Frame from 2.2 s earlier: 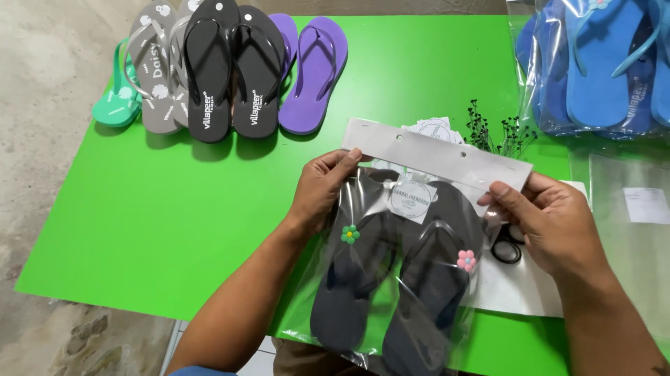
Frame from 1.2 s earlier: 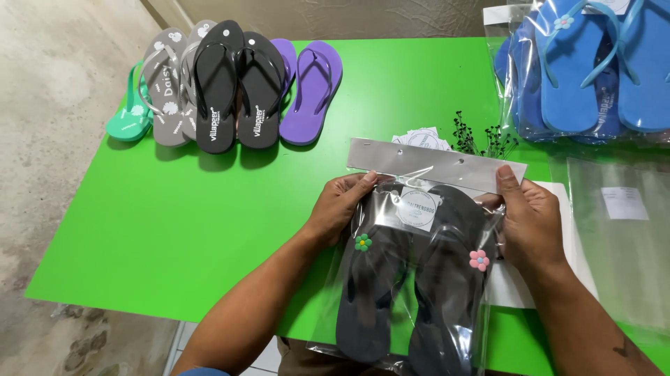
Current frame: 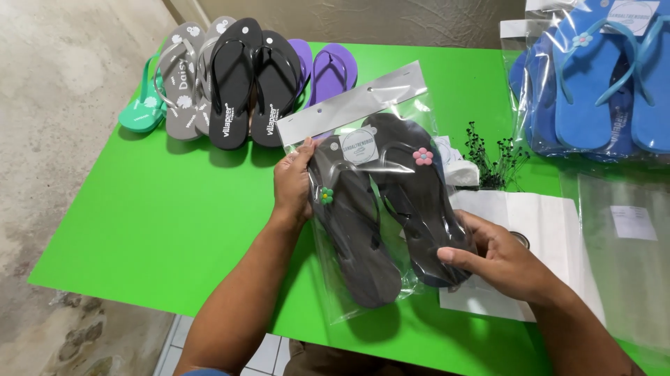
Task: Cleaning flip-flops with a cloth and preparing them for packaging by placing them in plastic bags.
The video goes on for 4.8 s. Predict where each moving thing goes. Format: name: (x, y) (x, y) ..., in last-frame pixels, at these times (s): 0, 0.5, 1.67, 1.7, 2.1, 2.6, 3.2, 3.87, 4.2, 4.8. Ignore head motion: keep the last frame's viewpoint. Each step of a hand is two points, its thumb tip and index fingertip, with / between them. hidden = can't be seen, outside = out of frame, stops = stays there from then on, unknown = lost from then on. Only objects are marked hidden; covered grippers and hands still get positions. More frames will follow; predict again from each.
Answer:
bagged black flip-flops with flower charms: (379, 196) (400, 169) (463, 82) (463, 83) (446, 89) (449, 98) (457, 83) (463, 78) stops
left hand: (311, 140)/(323, 140) (329, 137)/(348, 137) (419, 102)/(413, 96) (418, 102)/(412, 96) (405, 105)/(387, 87) (409, 117)/(388, 97) (427, 102)/(399, 77) (436, 116)/(413, 80) (426, 154)/(429, 149) (422, 172)/(425, 153)
right hand: (443, 252)/(427, 214) (450, 233)/(437, 216) (531, 115)/(519, 106) (534, 120)/(517, 109) (484, 147)/(480, 132) (489, 183)/(486, 162) (514, 173)/(511, 158) (488, 141)/(485, 125) (458, 166)/(457, 154) (481, 178)/(482, 156)

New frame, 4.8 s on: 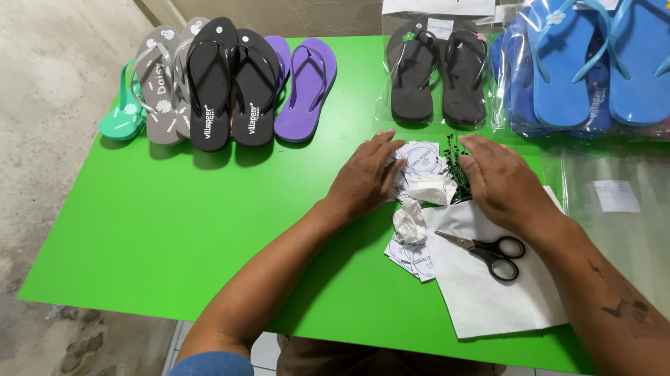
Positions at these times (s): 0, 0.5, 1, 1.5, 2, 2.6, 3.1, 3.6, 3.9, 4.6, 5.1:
black Villapeer flip-flop: (211, 85) (211, 85) (211, 85) (211, 85) (211, 85) (206, 92) (249, 81) (424, 167) (425, 174) (368, 182) (364, 183)
folded white wiping cloth: (431, 190) (431, 190) (431, 190) (431, 190) (431, 190) (431, 190) (431, 190) (431, 190) (431, 190) (431, 190) (420, 144)
left hand: (402, 160)/(405, 141) (411, 187)/(399, 154) (390, 166)/(391, 153) (351, 150)/(351, 142) (231, 113)/(213, 109) (230, 118)/(194, 121) (260, 117)/(267, 122) (406, 213)/(401, 202) (389, 158)/(399, 149) (361, 151)/(364, 144) (356, 150)/(352, 156)
right hand: (460, 162)/(461, 140) (436, 219)/(454, 168) (436, 203)/(439, 165) (443, 218)/(478, 245) (431, 228)/(454, 241) (430, 227)/(448, 239) (435, 219)/(454, 238) (430, 221)/(429, 195) (428, 223)/(428, 220) (459, 151)/(450, 140) (447, 164)/(456, 159)

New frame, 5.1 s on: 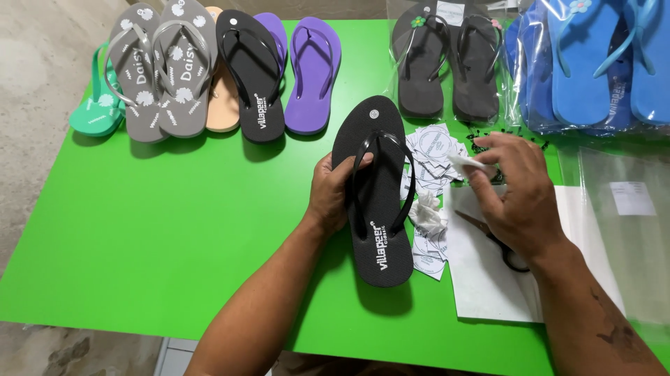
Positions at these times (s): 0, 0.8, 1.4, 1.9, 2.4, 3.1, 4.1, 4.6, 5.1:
black Villapeer flip-flop: (376, 190) (378, 199) (401, 219) (400, 215) (386, 195) (383, 175) (356, 162) (342, 157) (374, 173)
folded white wiping cloth: (469, 166) (462, 177) (463, 175) (487, 158) (419, 144) (417, 138) (397, 135) (379, 170) (406, 128)
left hand: (369, 155)/(362, 160) (370, 160)/(364, 168) (401, 182)/(393, 185) (391, 177)/(390, 181) (382, 162)/(382, 162) (381, 154)/(400, 170) (344, 138)/(373, 145) (324, 134)/(353, 135) (359, 157)/(383, 167)
right hand: (468, 170)/(477, 164) (474, 172)/(469, 153) (460, 177)/(460, 164) (479, 154)/(487, 144) (407, 138)/(414, 137) (415, 133)/(420, 158) (416, 142)/(404, 121) (392, 183)/(386, 170) (419, 136)/(409, 119)

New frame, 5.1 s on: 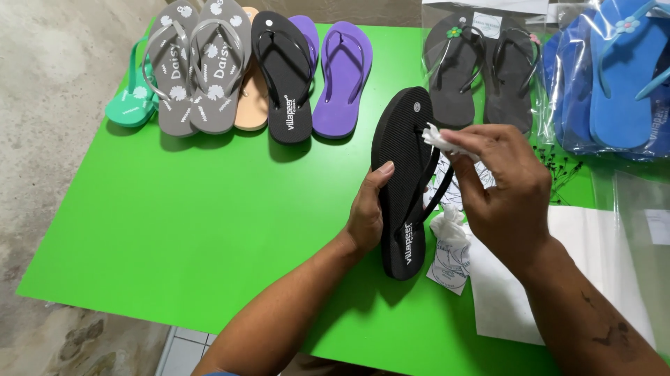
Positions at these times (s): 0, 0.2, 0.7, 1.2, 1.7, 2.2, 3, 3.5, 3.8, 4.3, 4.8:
black Villapeer flip-flop: (404, 183) (398, 182) (396, 177) (432, 206) (431, 209) (430, 210) (428, 208) (427, 207) (433, 208) (429, 209) (427, 205)
folded white wiping cloth: (444, 141) (416, 156) (405, 188) (501, 152) (486, 133) (478, 145) (459, 140) (444, 152) (498, 117) (467, 139) (472, 137)
left hand: (388, 166)/(413, 177) (385, 164)/(414, 177) (372, 161)/(384, 147) (454, 214)/(456, 202) (450, 220)/(447, 205) (450, 221)/(447, 203) (449, 235)/(446, 211) (447, 233)/(443, 209) (448, 232)/(444, 207) (449, 231)/(448, 201) (447, 230)/(442, 203)
right hand: (456, 150)/(448, 133) (435, 172)/(418, 155) (428, 202)/(408, 184) (486, 157)/(503, 118) (468, 144)/(481, 119) (477, 138)/(485, 133) (461, 148)/(459, 135) (443, 162)/(442, 144) (498, 114)/(504, 103) (470, 143)/(472, 127) (480, 140)/(473, 133)

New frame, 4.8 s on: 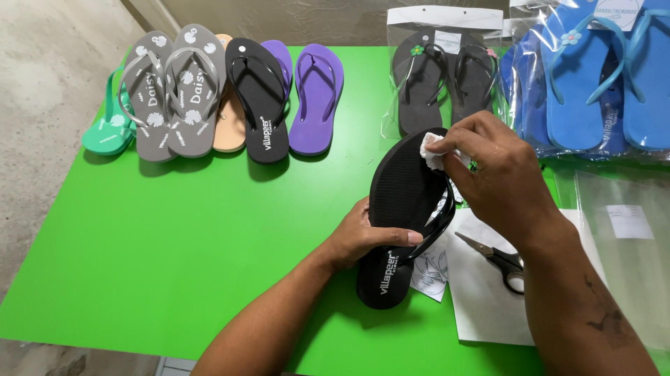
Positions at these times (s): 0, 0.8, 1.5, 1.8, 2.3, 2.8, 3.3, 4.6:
black Villapeer flip-flop: (399, 216) (400, 221) (400, 217) (399, 212) (398, 213) (396, 216) (399, 208) (379, 192)
folded white wiping cloth: (433, 149) (436, 148) (434, 157) (457, 151) (418, 158) (390, 175) (412, 169) (432, 159)
left hand: (418, 239)/(413, 213) (418, 244)/(416, 215) (416, 242)/(413, 212) (408, 241)/(408, 213) (415, 242)/(413, 210) (416, 246)/(413, 220) (418, 232)/(413, 198) (387, 192)/(396, 186)
right hand: (441, 151)/(433, 146) (443, 150)/(434, 141) (443, 169)/(434, 159) (468, 148)/(458, 145) (424, 162)/(418, 154) (395, 177)/(392, 169) (413, 175)/(411, 165) (437, 156)/(440, 143)

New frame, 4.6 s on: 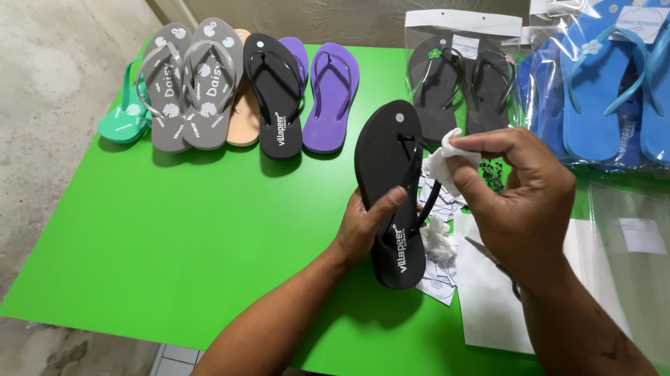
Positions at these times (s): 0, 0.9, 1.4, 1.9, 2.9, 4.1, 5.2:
black Villapeer flip-flop: (393, 193) (384, 192) (385, 191) (384, 191) (389, 191) (395, 195) (424, 222)
folded white wiping cloth: (450, 162) (378, 180) (386, 179) (415, 165) (455, 141) (446, 156) (480, 208)
left hand: (401, 193)/(409, 188) (356, 179)/(393, 165) (357, 180)/(388, 161) (353, 179)/(385, 162) (403, 207)/(399, 197) (420, 220)/(410, 202) (443, 251)/(436, 233)
right hand: (455, 158)/(459, 145) (381, 187)/(376, 175) (393, 179)/(385, 171) (418, 158)/(415, 152) (465, 136)/(475, 131) (451, 149)/(454, 144) (482, 204)/(487, 198)

